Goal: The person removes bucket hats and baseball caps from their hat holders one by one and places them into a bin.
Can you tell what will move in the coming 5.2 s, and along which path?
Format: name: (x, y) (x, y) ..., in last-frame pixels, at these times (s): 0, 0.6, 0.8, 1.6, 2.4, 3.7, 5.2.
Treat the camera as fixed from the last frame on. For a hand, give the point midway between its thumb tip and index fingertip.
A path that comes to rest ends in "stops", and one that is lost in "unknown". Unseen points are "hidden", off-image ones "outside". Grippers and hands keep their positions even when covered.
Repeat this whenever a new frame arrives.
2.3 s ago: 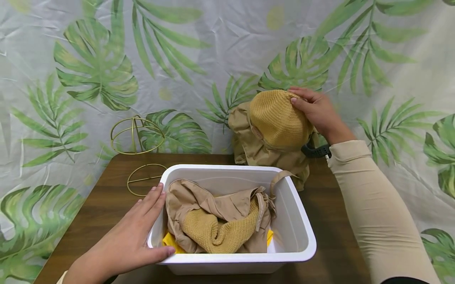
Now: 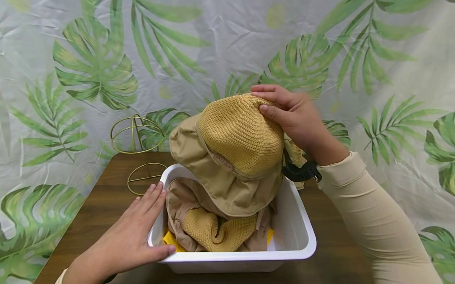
yellow knit bucket hat with khaki brim: (233, 150) (230, 184) (229, 186) (225, 195) (222, 206) (220, 207) hidden
right hand: (257, 103) (250, 137) (248, 143) (234, 180) (222, 208) (226, 196) unknown

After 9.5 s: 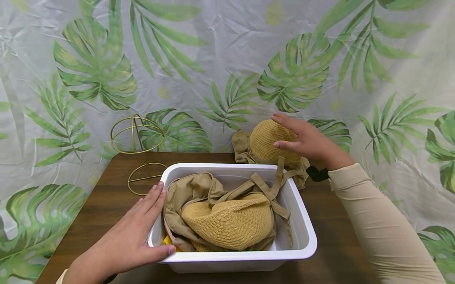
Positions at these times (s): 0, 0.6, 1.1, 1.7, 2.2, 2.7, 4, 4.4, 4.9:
yellow knit bucket hat with khaki brim: (271, 145) (271, 145) (271, 145) (271, 145) (272, 145) (272, 144) (276, 139) (278, 138) (278, 129)
right hand: (275, 131) (282, 122) (282, 122) (280, 121) (280, 122) (281, 120) (287, 110) (293, 106) (297, 94)

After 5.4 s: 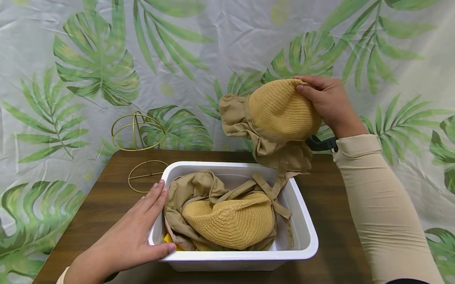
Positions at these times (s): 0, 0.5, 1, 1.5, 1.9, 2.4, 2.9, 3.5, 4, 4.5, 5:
yellow knit bucket hat with khaki brim: (277, 121) (267, 120) (256, 122) (243, 144) (240, 165) (242, 176) (237, 187) (232, 188) (230, 189) (227, 191) (225, 191)
right hand: (295, 84) (281, 81) (272, 79) (260, 99) (250, 121) (249, 136) (253, 174) (238, 206) (231, 212) (220, 218) unknown

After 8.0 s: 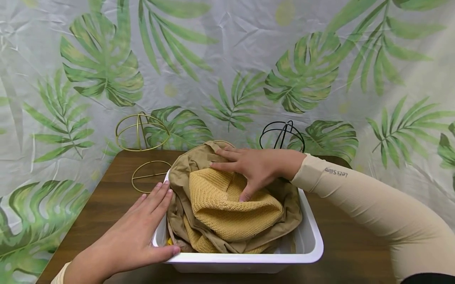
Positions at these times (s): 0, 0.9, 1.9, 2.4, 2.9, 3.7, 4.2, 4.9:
yellow knit bucket hat with khaki brim: (233, 200) (236, 201) (232, 202) (230, 206) (227, 210) (227, 211) (225, 212) (222, 216)
right hand: (227, 181) (235, 176) (226, 189) (226, 202) (229, 216) (227, 215) (224, 216) (223, 223)

